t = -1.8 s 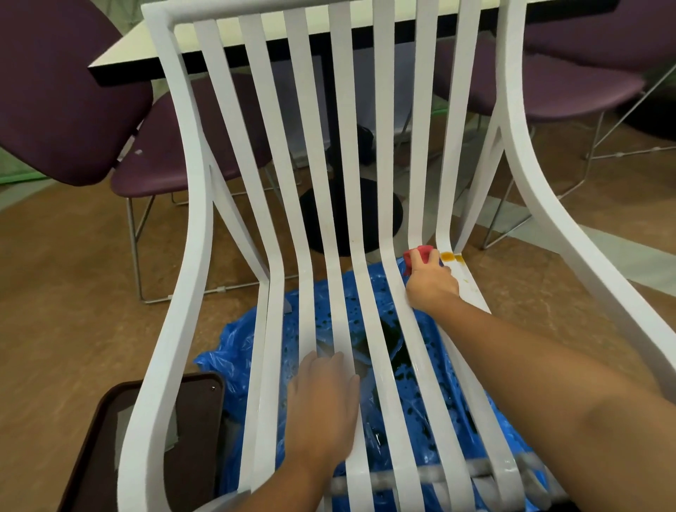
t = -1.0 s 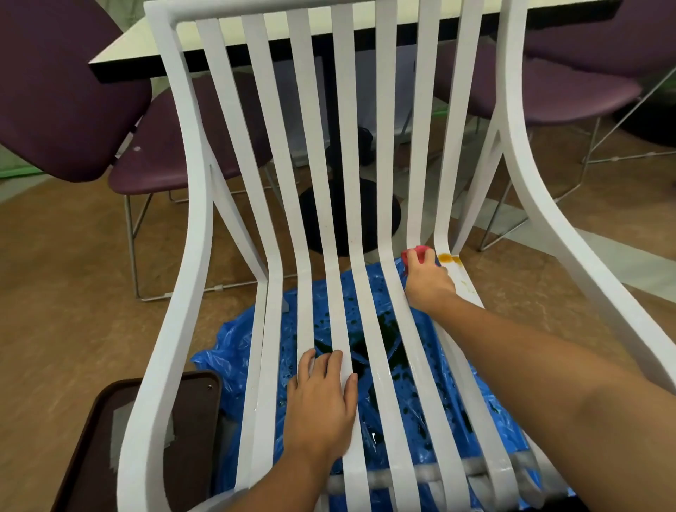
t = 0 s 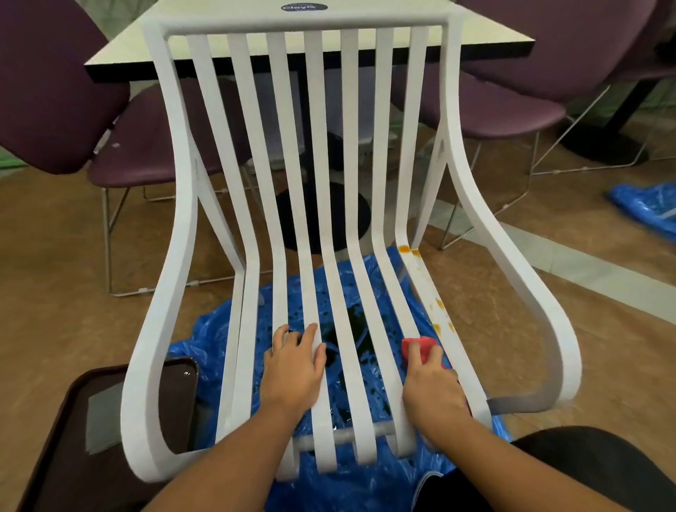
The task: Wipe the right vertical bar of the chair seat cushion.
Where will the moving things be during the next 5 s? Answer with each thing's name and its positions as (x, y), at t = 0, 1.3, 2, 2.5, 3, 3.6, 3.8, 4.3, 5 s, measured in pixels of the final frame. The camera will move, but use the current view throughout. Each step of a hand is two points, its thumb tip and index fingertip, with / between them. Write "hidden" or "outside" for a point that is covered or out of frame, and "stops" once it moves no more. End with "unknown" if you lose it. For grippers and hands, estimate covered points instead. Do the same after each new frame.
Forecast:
red cleaning cloth: (420, 350) (352, 247) (382, 344) (407, 336) (378, 263) (375, 249) (378, 244) (383, 260) (412, 331)
left hand: (320, 341)/(312, 321) (320, 338)/(314, 318) (320, 341)/(312, 323) (320, 342)/(312, 322) (321, 339)/(313, 317) (321, 340)/(313, 318) (322, 339)/(314, 318) (321, 340)/(313, 319) (323, 350)/(321, 349)
right hand: (420, 381)/(419, 340) (350, 272)/(351, 245) (374, 377)/(376, 339) (403, 364)/(403, 335) (371, 286)/(380, 257) (373, 278)/(375, 251) (375, 275)/(377, 244) (380, 291)/(385, 257) (412, 366)/(413, 323)

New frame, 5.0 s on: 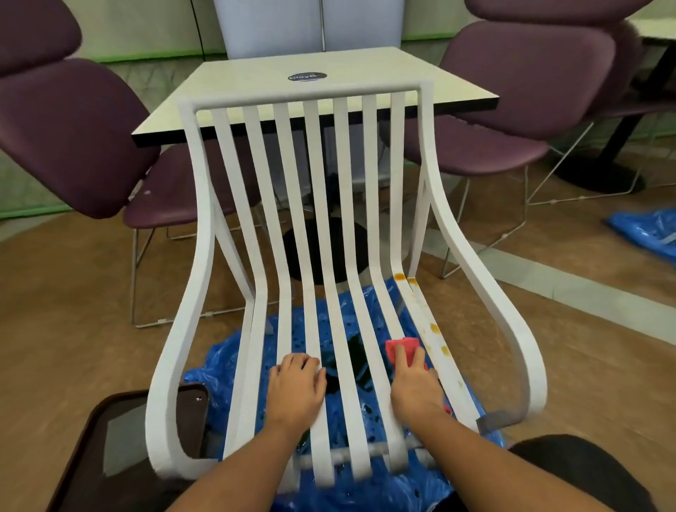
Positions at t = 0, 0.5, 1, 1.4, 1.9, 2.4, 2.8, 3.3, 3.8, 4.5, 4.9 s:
red cleaning cloth: (405, 352) (411, 369) (401, 342) (409, 363) (408, 376) (399, 335) (389, 310) (386, 304) (413, 343) (447, 363) (426, 329)
left hand: (321, 368)/(320, 368) (335, 384)/(312, 357) (353, 383)/(312, 359) (353, 384)/(313, 359) (352, 385)/(313, 360) (353, 383)/(313, 358) (353, 383)/(312, 357) (352, 383)/(313, 358) (353, 384)/(315, 359) (355, 382)/(319, 357) (355, 380)/(320, 346)
right hand: (405, 384)/(405, 343) (409, 403)/(412, 361) (398, 372)/(406, 337) (412, 396)/(408, 362) (409, 405)/(407, 376) (395, 353)/(398, 333) (392, 341)/(388, 308) (388, 335)/(382, 303) (418, 369)/(413, 340) (425, 371)/(451, 353) (399, 332)/(427, 319)

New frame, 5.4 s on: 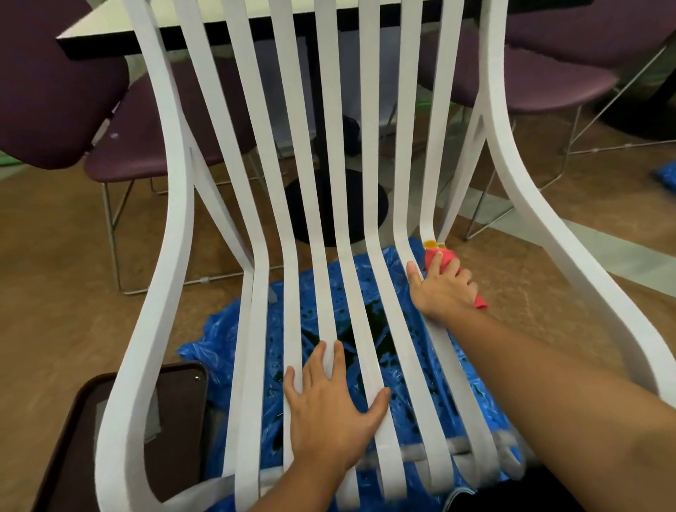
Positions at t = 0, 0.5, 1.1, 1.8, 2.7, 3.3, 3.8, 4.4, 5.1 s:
red cleaning cloth: (443, 261) (435, 249) (433, 247) (442, 262) (440, 260) (429, 234) (438, 251) (464, 292) (428, 229)
right hand: (412, 264)/(443, 253) (409, 259)/(429, 243) (412, 258)/(428, 242) (430, 274)/(441, 255) (432, 266)/(436, 260) (425, 242)/(441, 230) (432, 253)/(444, 264) (463, 290)/(464, 307) (424, 231)/(436, 243)

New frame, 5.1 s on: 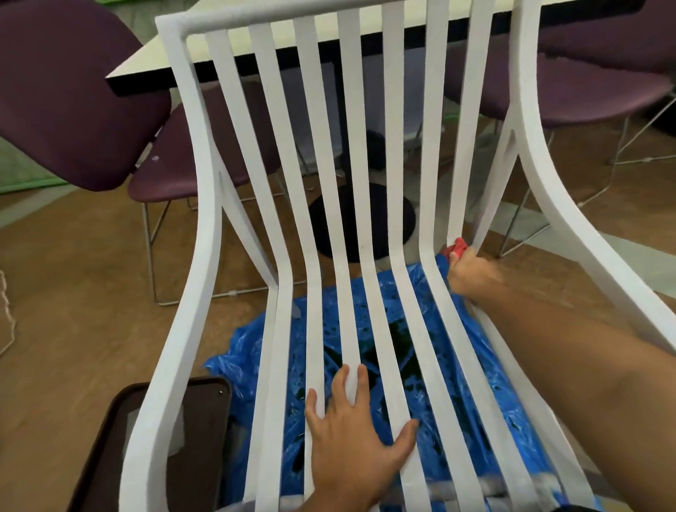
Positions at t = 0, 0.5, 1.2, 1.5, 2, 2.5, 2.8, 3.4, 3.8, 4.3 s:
red cleaning cloth: (456, 249) (471, 279) (477, 293) (492, 312) (529, 382) (511, 391) (510, 390) (490, 312) (486, 314) (508, 354)
right hand: (452, 252)/(465, 263) (471, 279)/(474, 295) (482, 290)/(485, 299) (494, 304)/(494, 335) (532, 372)/(529, 408) (531, 389)/(539, 365) (533, 385)/(537, 362) (491, 312)/(498, 327) (487, 309)/(487, 310) (509, 363)/(507, 352)

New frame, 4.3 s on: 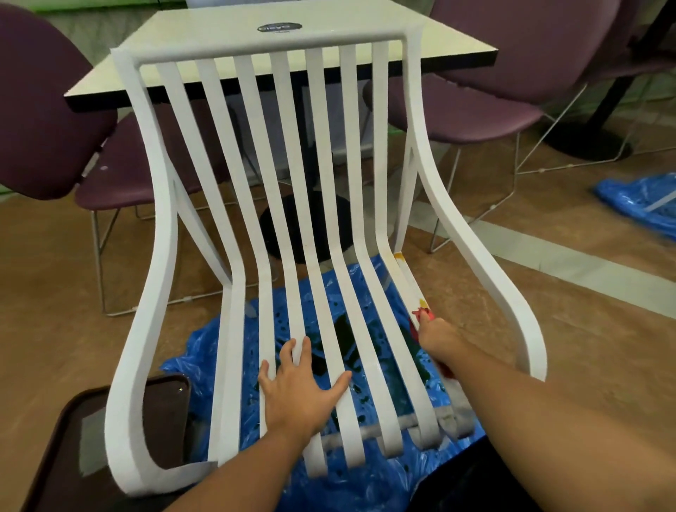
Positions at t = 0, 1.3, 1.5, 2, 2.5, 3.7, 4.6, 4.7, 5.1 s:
red cleaning cloth: (423, 320) (386, 257) (382, 241) (400, 272) (423, 317) (400, 243) (395, 208) (398, 198) (354, 257)
right hand: (423, 326)/(423, 319) (374, 261)/(394, 248) (377, 248)/(397, 236) (398, 276)/(409, 283) (426, 321)/(429, 333) (401, 242)/(397, 258) (407, 181)/(395, 197) (399, 181)/(390, 191) (360, 271)/(353, 244)

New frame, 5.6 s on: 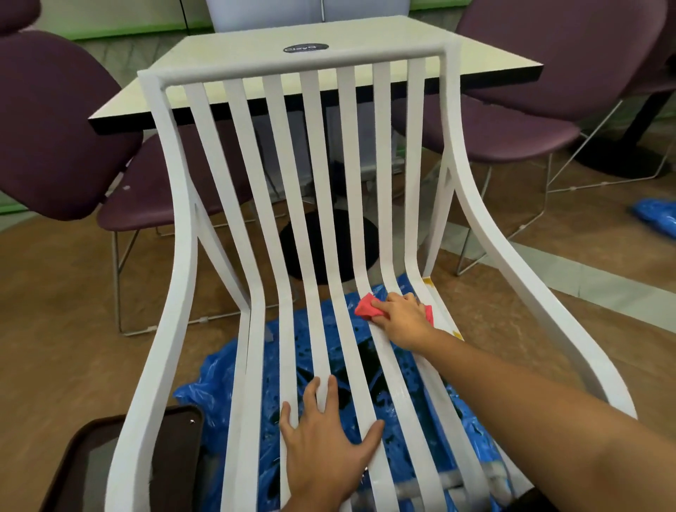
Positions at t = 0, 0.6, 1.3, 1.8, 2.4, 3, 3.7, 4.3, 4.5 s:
red cleaning cloth: (378, 308) (518, 240) (493, 373) (469, 394) (427, 292) (431, 305) (426, 288) (468, 369) (485, 406)
left hand: (381, 411)/(331, 367) (383, 418)/(333, 372) (404, 380)/(382, 353) (405, 380)/(384, 352) (407, 377)/(387, 349) (404, 386)/(385, 359) (405, 381)/(387, 355) (408, 375)/(388, 350) (409, 376)/(388, 350)
right hand: (371, 314)/(371, 303) (541, 196)/(506, 211) (494, 384)/(486, 383) (481, 407)/(479, 409) (434, 299)/(424, 296) (445, 311)/(434, 309) (432, 292)/(424, 288) (477, 384)/(464, 374) (495, 423)/(486, 419)

